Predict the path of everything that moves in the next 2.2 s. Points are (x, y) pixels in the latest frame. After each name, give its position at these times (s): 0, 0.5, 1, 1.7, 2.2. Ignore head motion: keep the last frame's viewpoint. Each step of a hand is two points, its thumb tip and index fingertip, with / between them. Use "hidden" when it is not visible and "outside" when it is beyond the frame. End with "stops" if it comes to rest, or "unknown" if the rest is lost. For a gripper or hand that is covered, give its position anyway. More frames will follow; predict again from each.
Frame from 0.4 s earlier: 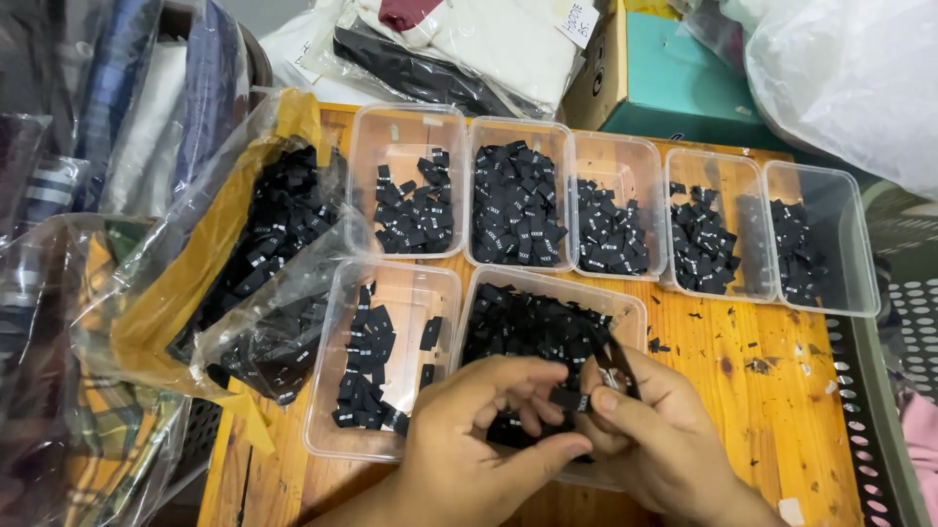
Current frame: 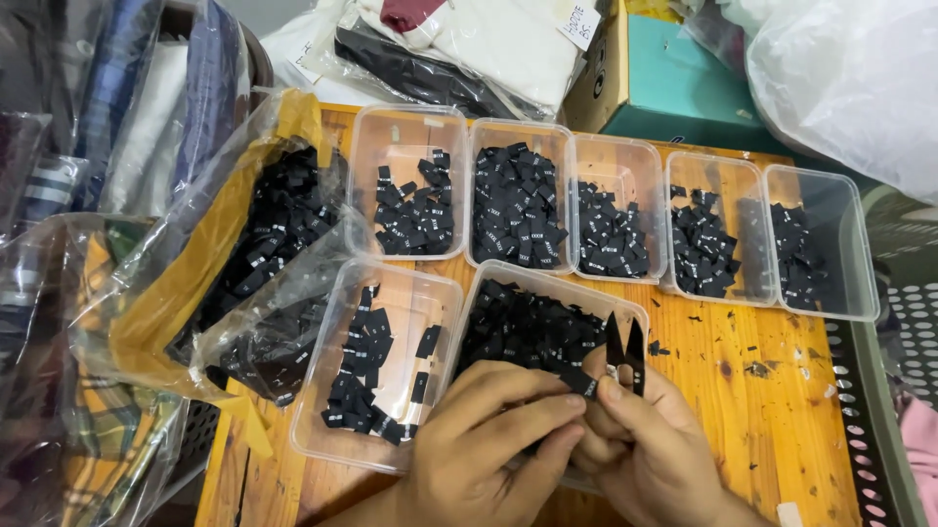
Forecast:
black thread snips: (624, 366) (616, 377) (602, 392) (636, 389) (666, 366)
small black fabric label: (580, 382) hidden hidden (577, 399) (578, 363)
left hand: (577, 423)/(576, 401) (538, 410)/(524, 416) (534, 427)/(541, 429) (591, 409)/(592, 386) (576, 366)/(578, 364)
right hand: (605, 384)/(599, 404) (610, 407)/(573, 384) (578, 410)/(564, 406) (595, 395)/(590, 406) (614, 370)/(647, 375)

